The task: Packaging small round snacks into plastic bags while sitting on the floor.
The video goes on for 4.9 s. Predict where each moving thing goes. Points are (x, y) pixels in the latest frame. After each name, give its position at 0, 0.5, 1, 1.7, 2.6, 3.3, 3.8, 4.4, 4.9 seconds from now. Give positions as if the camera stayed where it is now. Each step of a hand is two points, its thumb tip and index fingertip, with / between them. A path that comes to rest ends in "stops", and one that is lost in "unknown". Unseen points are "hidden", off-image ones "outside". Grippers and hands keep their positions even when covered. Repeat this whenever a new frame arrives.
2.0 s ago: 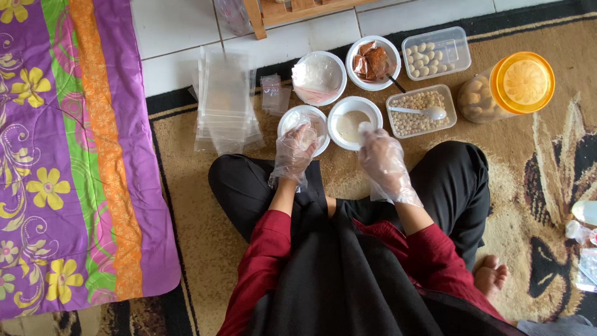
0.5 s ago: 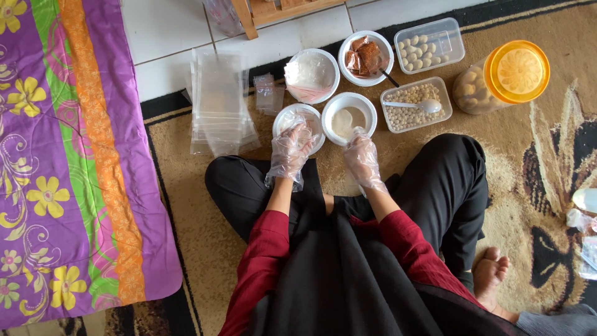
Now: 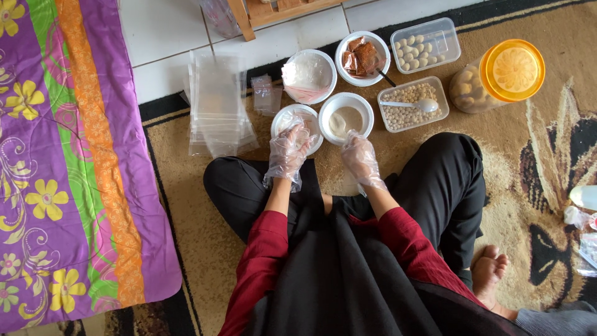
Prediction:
clear plastic spoon: (342, 129) (352, 119) (353, 125) (342, 128) (346, 130) (346, 129) (359, 125) (347, 127) (344, 127)
right hand: (349, 138)/(347, 143) (355, 132)/(360, 135) (357, 135)/(357, 141) (341, 145)/(346, 151) (349, 148)/(350, 156) (350, 145)/(352, 145) (367, 142)/(367, 142) (353, 140)/(348, 134) (352, 139)/(346, 131)

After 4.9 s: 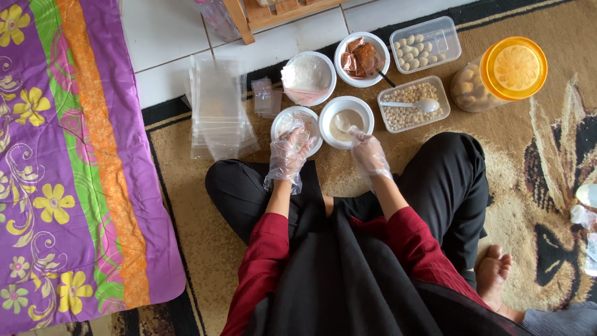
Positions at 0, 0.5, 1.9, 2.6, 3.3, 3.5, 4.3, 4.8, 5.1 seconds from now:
clear plastic spoon: (346, 128) (347, 128) (356, 129) (353, 130) (359, 121) (358, 123) (359, 121) (353, 126) (344, 134)
right hand: (354, 140)/(348, 132) (353, 137)/(349, 131) (361, 146)/(356, 136) (361, 149)/(357, 138) (360, 138)/(356, 127) (360, 138)/(355, 129) (363, 131)/(358, 126) (364, 141)/(356, 133) (356, 150)/(348, 143)

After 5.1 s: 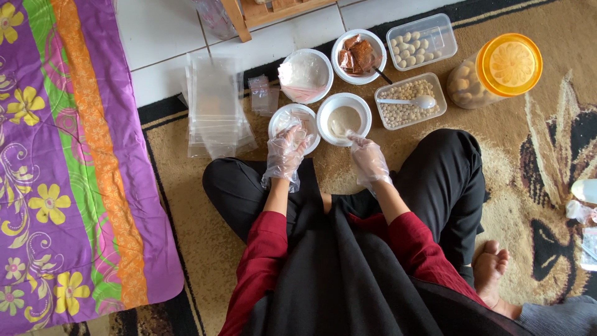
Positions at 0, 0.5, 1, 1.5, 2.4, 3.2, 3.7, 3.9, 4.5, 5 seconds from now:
right hand: (353, 146)/(345, 140) (345, 143)/(339, 135) (348, 131)/(343, 129) (349, 149)/(342, 142) (341, 134)/(339, 140) (356, 150)/(356, 152) (356, 140)/(355, 144) (347, 148)/(346, 142) (344, 144)/(338, 147) (358, 142)/(352, 136)

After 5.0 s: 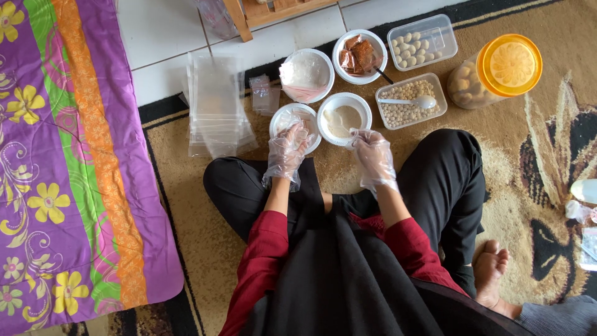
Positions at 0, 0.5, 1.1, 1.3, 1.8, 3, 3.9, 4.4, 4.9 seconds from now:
clear plastic spoon: (341, 124) (322, 128) (302, 129) (304, 129) (357, 131) (342, 127) (353, 118) (351, 132) (354, 130)
right hand: (358, 141)/(352, 135) (345, 138)/(340, 131) (324, 140)/(318, 132) (319, 141)/(319, 137) (365, 142)/(369, 146) (344, 141)/(352, 147) (356, 134)/(358, 138) (360, 139)/(357, 144) (371, 137)/(376, 138)

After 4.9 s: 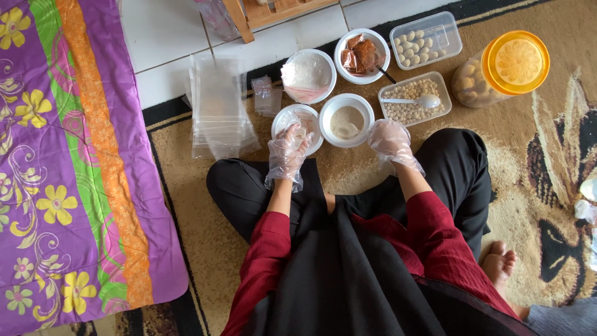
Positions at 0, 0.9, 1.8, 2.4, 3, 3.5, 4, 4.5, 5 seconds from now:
clear plastic spoon: (355, 131) (358, 128) (361, 125) (362, 121) (362, 114) (360, 108) (359, 111) (361, 117) (358, 119)
right hand: (372, 138)/(377, 139) (375, 143)/(378, 142) (384, 137)/(383, 136) (390, 129)/(385, 131) (388, 110)/(388, 105) (378, 101)/(377, 98) (380, 114)/(377, 111) (387, 121)/(382, 121) (378, 118)/(375, 126)

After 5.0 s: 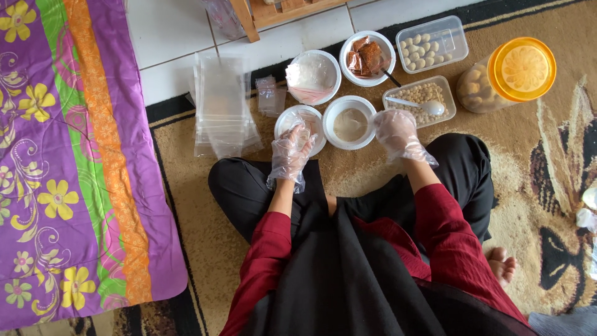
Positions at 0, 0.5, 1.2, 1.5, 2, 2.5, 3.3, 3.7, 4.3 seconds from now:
clear plastic spoon: (361, 121) (361, 123) (365, 113) (367, 116) (358, 129) (359, 120) (358, 117) (360, 118) (323, 127)
right hand: (382, 122)/(378, 129) (384, 126)/(380, 131) (389, 121)/(391, 115) (388, 130)/(386, 132) (373, 134)/(371, 137) (376, 128)/(374, 130) (378, 120)/(375, 121) (380, 124)/(377, 121) (351, 126)/(350, 128)

